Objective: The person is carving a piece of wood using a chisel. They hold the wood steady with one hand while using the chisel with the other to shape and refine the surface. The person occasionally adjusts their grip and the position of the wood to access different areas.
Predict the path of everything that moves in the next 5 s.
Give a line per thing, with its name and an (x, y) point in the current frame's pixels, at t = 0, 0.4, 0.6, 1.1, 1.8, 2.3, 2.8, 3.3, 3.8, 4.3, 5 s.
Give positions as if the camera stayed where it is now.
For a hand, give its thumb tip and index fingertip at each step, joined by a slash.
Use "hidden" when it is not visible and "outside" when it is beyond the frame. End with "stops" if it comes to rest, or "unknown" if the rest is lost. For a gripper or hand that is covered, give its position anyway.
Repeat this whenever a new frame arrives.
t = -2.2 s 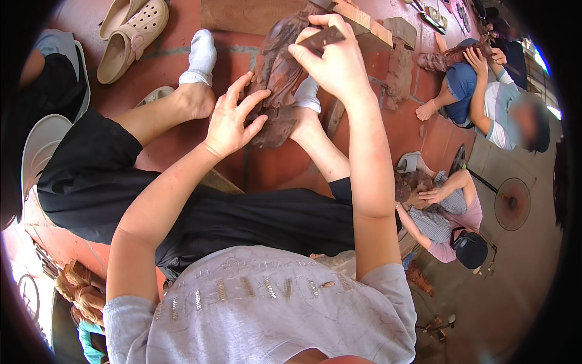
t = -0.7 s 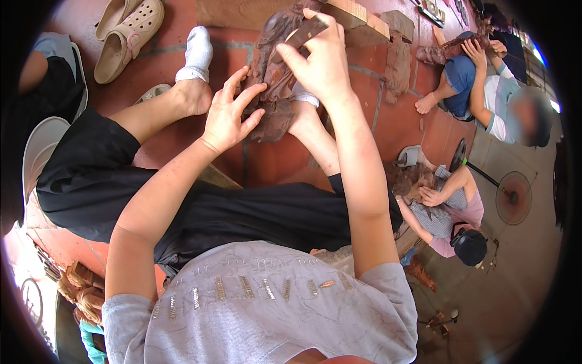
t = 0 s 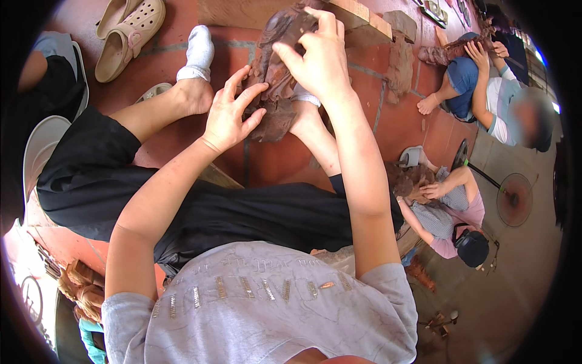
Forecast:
dark reddish carved wooden statue: (276, 69) (278, 67) (280, 67) (277, 67) (277, 66) (279, 65) (281, 64) (281, 65) (281, 63) (282, 61) (284, 59)
flat metal chisel blade: (301, 44) (305, 25) (306, 28) (303, 35) (308, 33) (335, 35) (316, 65) (328, 55) (307, 65) (341, 47) (338, 43)
right hand: (278, 49)/(289, 38) (283, 40)/(292, 30) (283, 42)/(295, 35) (282, 48)/(291, 42) (285, 47)/(295, 39) (304, 43)/(310, 41) (292, 69)/(299, 64) (297, 62)/(304, 58) (282, 74)/(290, 69) (314, 48)/(318, 46) (307, 47)/(313, 45)

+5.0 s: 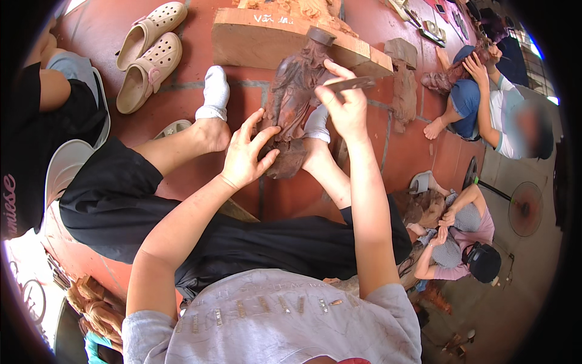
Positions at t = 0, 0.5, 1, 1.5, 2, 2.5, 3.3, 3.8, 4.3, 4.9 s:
dark reddish carved wooden statue: (295, 102) (293, 102) (294, 102) (292, 103) (292, 104) (286, 97) (260, 75) (261, 83) (257, 80) (277, 97)
flat metal chisel blade: (344, 86) (332, 91) (334, 84) (338, 78) (336, 83) (328, 132) (293, 115) (313, 131) (306, 126) (290, 125)
left hand: (274, 152)/(277, 128) (273, 152)/(275, 128) (275, 152)/(278, 127) (273, 152)/(275, 128) (274, 152)/(276, 127) (269, 149)/(271, 119) (253, 104)/(240, 72) (271, 85)/(238, 68) (263, 82)/(236, 67) (283, 99)/(253, 77)
right hand: (316, 91)/(321, 89) (303, 102)/(310, 97) (307, 95)/(315, 91) (306, 89)/(314, 84) (311, 85)/(319, 81) (324, 124)/(317, 121) (292, 107)/(280, 109) (322, 124)/(314, 122) (306, 122)/(294, 120) (291, 119)/(281, 123)

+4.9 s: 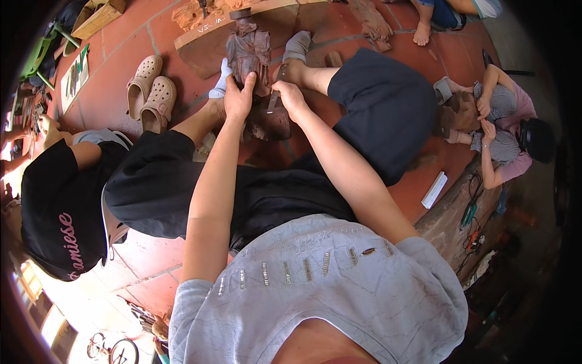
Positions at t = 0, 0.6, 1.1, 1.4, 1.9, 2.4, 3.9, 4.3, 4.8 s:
flat metal chisel blade: (276, 89) (288, 87) (279, 95) (282, 95) (325, 67) (297, 63) (287, 69) (284, 53) (284, 70)
left hand: (255, 72)/(230, 73) (258, 72)/(249, 68) (240, 76)/(250, 71) (240, 77)/(242, 75) (279, 129)/(270, 108) (299, 129)/(299, 120) stops
right hand: (274, 84)/(269, 92) (284, 84)/(286, 98) (276, 91)/(280, 101) (278, 94)/(278, 102) (302, 70)/(300, 70) (276, 73)/(277, 67) (271, 78)/(270, 71) (268, 72)/(268, 65) (268, 77)/(268, 72)

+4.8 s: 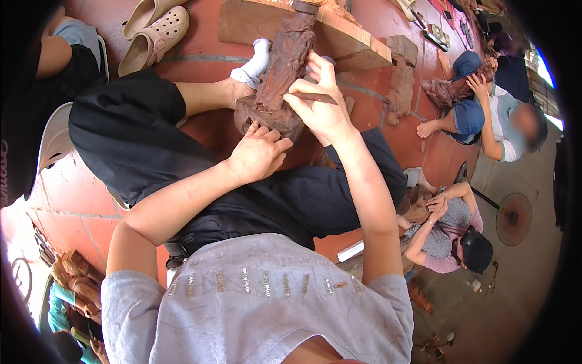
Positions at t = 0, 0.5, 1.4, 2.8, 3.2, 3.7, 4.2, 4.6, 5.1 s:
flat metal chisel blade: (311, 97) (322, 78) (323, 81) (316, 81) (337, 84) (322, 90) (295, 105) (298, 102) (324, 87)
right hand: (290, 93)/(295, 87) (297, 83)/(303, 79) (296, 86)/(301, 81) (292, 85)/(296, 83) (305, 84)/(309, 81) (292, 90)/(298, 85) (282, 96)/(287, 91) (283, 97)/(288, 93) (294, 88)/(300, 83)

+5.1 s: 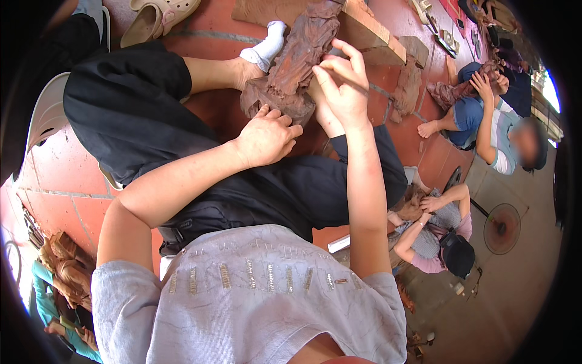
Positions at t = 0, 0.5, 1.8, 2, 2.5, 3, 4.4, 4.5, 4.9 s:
flat metal chisel blade: (342, 80) (324, 93) (335, 75) (342, 67) (325, 75) (322, 74) (341, 83) (328, 91) (327, 96)
right hand: (311, 76)/(318, 72) (305, 80)/(312, 75) (308, 71)/(312, 69) (312, 68)/(316, 69) (303, 72)/(308, 72) (300, 75)/(304, 73) (311, 81)/(315, 76) stops

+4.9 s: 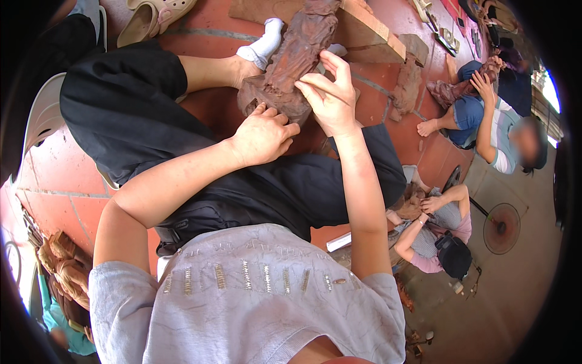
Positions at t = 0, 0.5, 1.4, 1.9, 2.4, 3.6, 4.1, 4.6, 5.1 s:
flat metal chisel blade: (324, 93) (340, 80) (336, 73) (335, 74) (324, 70) (333, 136) (291, 110) (296, 91) (292, 88)
left hand: (285, 140)/(292, 131) (286, 139)/(292, 130) (286, 140)/(292, 130) (286, 141)/(292, 131) (286, 141)/(292, 130) (263, 132)/(267, 109) (299, 135)/(287, 95) (296, 114)/(293, 91) (291, 113)/(288, 94)
right hand: (302, 81)/(308, 74) (309, 74)/(314, 69) (307, 71)/(311, 67) (308, 70)/(310, 69) (300, 70)/(305, 71) (315, 113)/(316, 103) (286, 111)/(291, 91) (291, 96)/(295, 85) (291, 97)/(294, 86)

